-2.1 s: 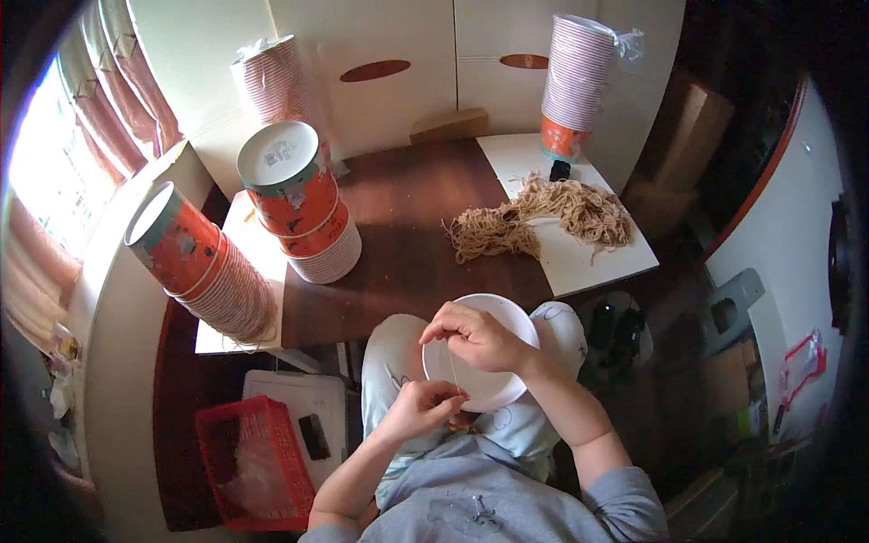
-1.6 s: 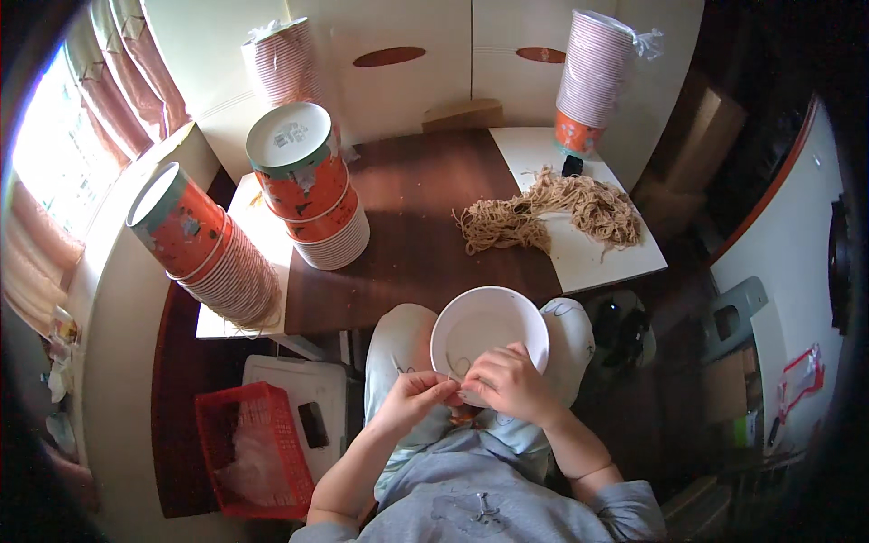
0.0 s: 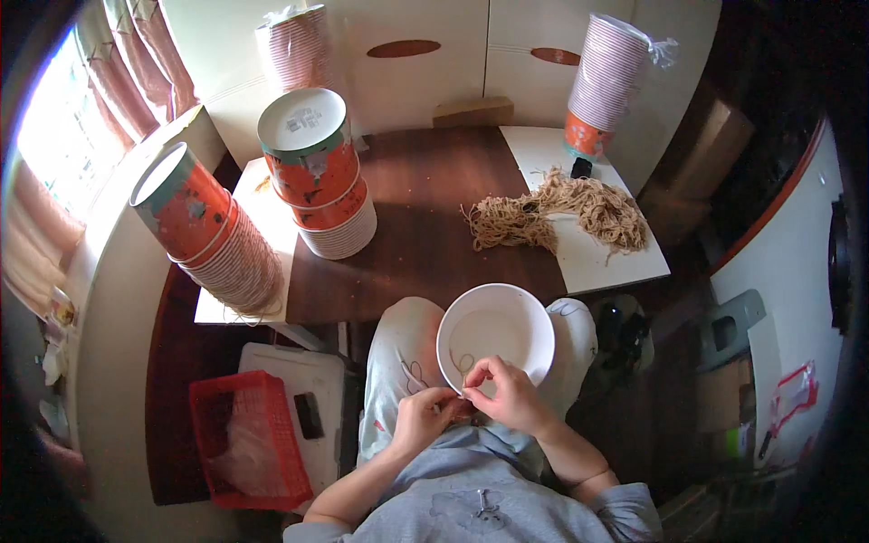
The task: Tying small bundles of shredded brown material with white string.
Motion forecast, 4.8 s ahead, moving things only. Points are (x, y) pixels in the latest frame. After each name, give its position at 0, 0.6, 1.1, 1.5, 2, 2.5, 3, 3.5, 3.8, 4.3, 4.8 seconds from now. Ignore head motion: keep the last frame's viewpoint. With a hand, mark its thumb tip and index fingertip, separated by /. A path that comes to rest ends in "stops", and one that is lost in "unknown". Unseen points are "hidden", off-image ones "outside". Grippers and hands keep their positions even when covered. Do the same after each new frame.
right hand: (467, 390)/(477, 375) (467, 392)/(476, 377) (469, 391)/(481, 379) (467, 393)/(479, 383) (468, 398)/(465, 375) (483, 383)/(471, 345) (466, 403)/(465, 391) (466, 388)/(471, 385) stops

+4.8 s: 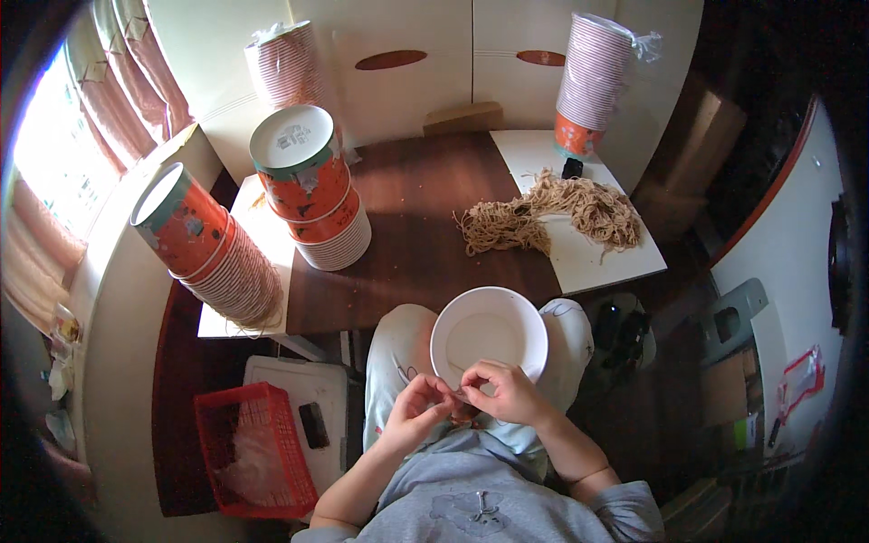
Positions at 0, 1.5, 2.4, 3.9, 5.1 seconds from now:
piece of tan twine: (456, 387) (457, 387) (462, 386) (467, 423) (471, 437)
left hand: (449, 403)/(444, 390) (459, 395)/(458, 384) (456, 390)/(455, 389) (465, 441)/(470, 445) (471, 455)/(474, 457)
right hand: (466, 390)/(467, 385) (468, 384)/(468, 380) (472, 377)/(472, 379) (482, 480)/(477, 474) (487, 494)/(483, 492)

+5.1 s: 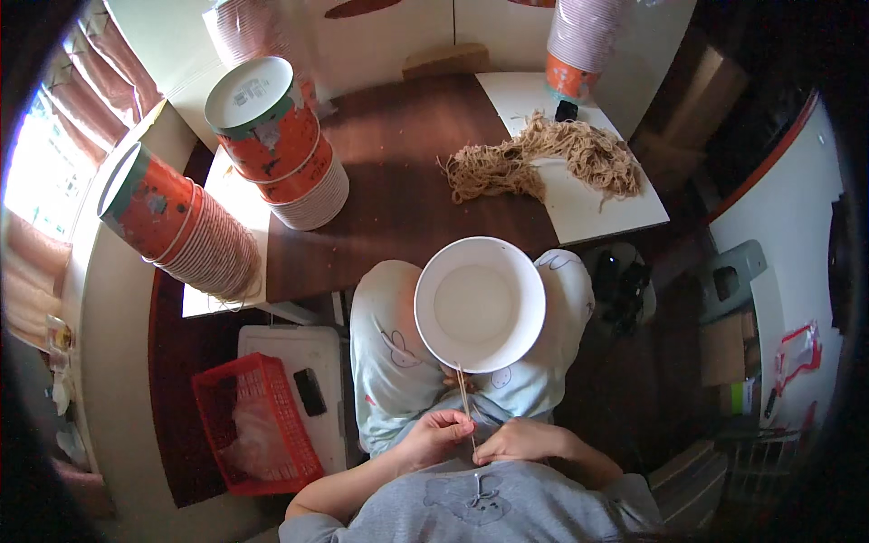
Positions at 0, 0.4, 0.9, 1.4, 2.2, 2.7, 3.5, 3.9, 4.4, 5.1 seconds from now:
orange paper bucket with white inside: (479, 305) (479, 305) (479, 305) (479, 305) (480, 322) (479, 330) (483, 331) (483, 331) (483, 331) (479, 323)
piece of tan twine: (466, 405) (463, 420) (459, 384) (455, 387) (448, 422) (446, 426) (568, 375) (571, 366) (559, 356) (517, 369)
left hand: (466, 424)/(470, 426) (453, 380)/(457, 383) (456, 394)/(455, 397) (449, 393)/(452, 393) (446, 401)/(449, 402) (443, 393)/(451, 393) (417, 359)/(418, 360) (483, 311)/(486, 294) (486, 291)/(486, 261) (453, 367)/(440, 349)
right hand: (485, 466)/(481, 463) (483, 471)/(485, 465) (471, 432)/(463, 404) (454, 430)/(459, 424) (447, 460)/(460, 453) (457, 475)/(460, 465) (717, 333)/(691, 343) (668, 275)/(631, 303) (608, 259)/(588, 293) (540, 302)/(537, 329)

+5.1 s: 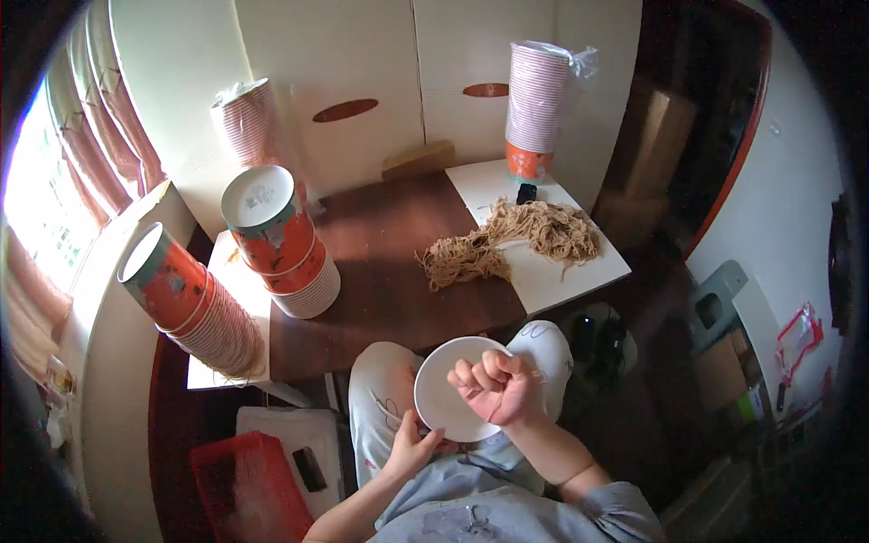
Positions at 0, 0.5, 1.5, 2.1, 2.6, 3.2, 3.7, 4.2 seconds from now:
piece of tan twine: (492, 414) (501, 388) (484, 391) (483, 392) (463, 390) (462, 390) (456, 395) (461, 400)
left hand: (442, 427)/(430, 414) (435, 412)/(431, 402) (403, 410)/(404, 403) (408, 409)/(408, 403) (384, 396)/(389, 404) (415, 405)/(417, 405) (409, 404)/(404, 402) (411, 404)/(403, 397)
right hand: (502, 357)/(506, 381) (459, 385)/(472, 402) (428, 400)/(430, 396) (421, 402)/(424, 397) (444, 401)/(441, 395) (433, 406)/(429, 401) (423, 436)/(424, 432) (422, 408)/(424, 397)

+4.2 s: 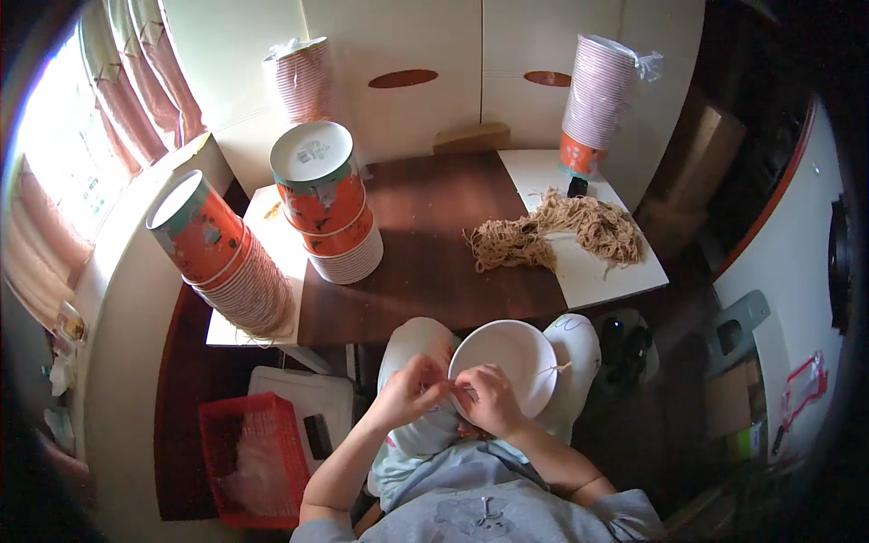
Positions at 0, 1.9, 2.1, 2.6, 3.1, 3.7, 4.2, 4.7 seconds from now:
piece of tan twine: (496, 387) (506, 382) (506, 382) (501, 384) (496, 385) (463, 386) (463, 395) (451, 418)
left hand: (445, 386)/(437, 378) (443, 383)/(447, 389) (443, 386)/(449, 387) (447, 388)/(444, 387) (445, 384)/(442, 385) (433, 389)/(431, 389) (448, 392)/(443, 393) (447, 436)/(451, 437)
right hand: (454, 391)/(459, 380) (454, 392)/(457, 384) (458, 388)/(459, 383) (462, 383)/(462, 380) (460, 385)/(458, 380) (474, 383)/(475, 383) (476, 402)/(479, 398) (457, 450)/(457, 445)

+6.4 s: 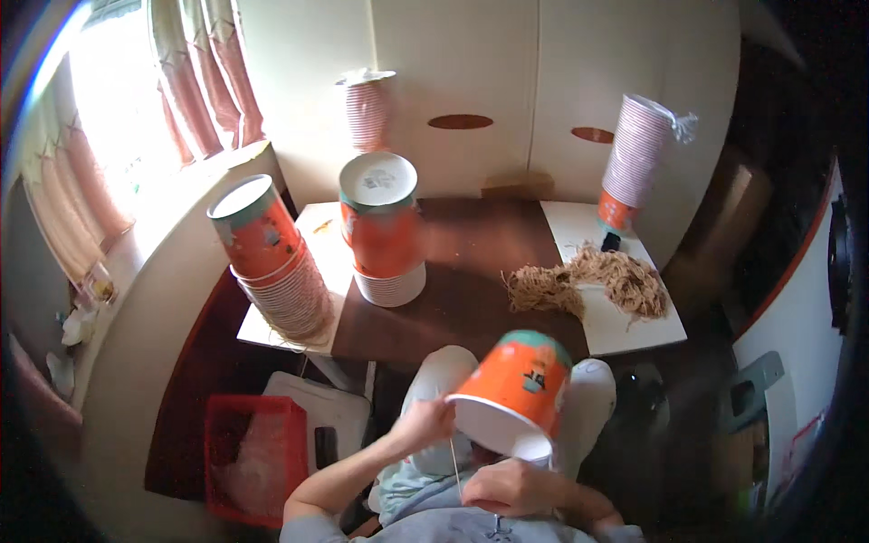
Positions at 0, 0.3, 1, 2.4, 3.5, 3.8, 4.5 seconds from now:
orange paper bucket with white inside: (513, 394) (301, 206) (241, 185) (260, 217) stops
orange paper bucket with white inside: (379, 202) (379, 202) (379, 202) (468, 255) (508, 381) (503, 372) (488, 298)
piece of tan twine: (455, 468) (346, 345) (272, 257) hidden hidden hidden hidden
piece of tan twine: hidden hidden hidden hidden (518, 285) (526, 248) (489, 243)
left hand: (451, 412)/(448, 408) (253, 253)/(247, 230) (217, 217)/(206, 205) (388, 284)/(359, 222) (479, 348)/(488, 334) (470, 339)/(481, 321) (478, 225)/(484, 225)
right hand: (474, 505)/(470, 499) (390, 380)/(372, 370) (290, 291)/(275, 271) (546, 218)/(538, 220) (518, 284)/(519, 282) (514, 206)/(518, 208) (474, 187)/(473, 193)

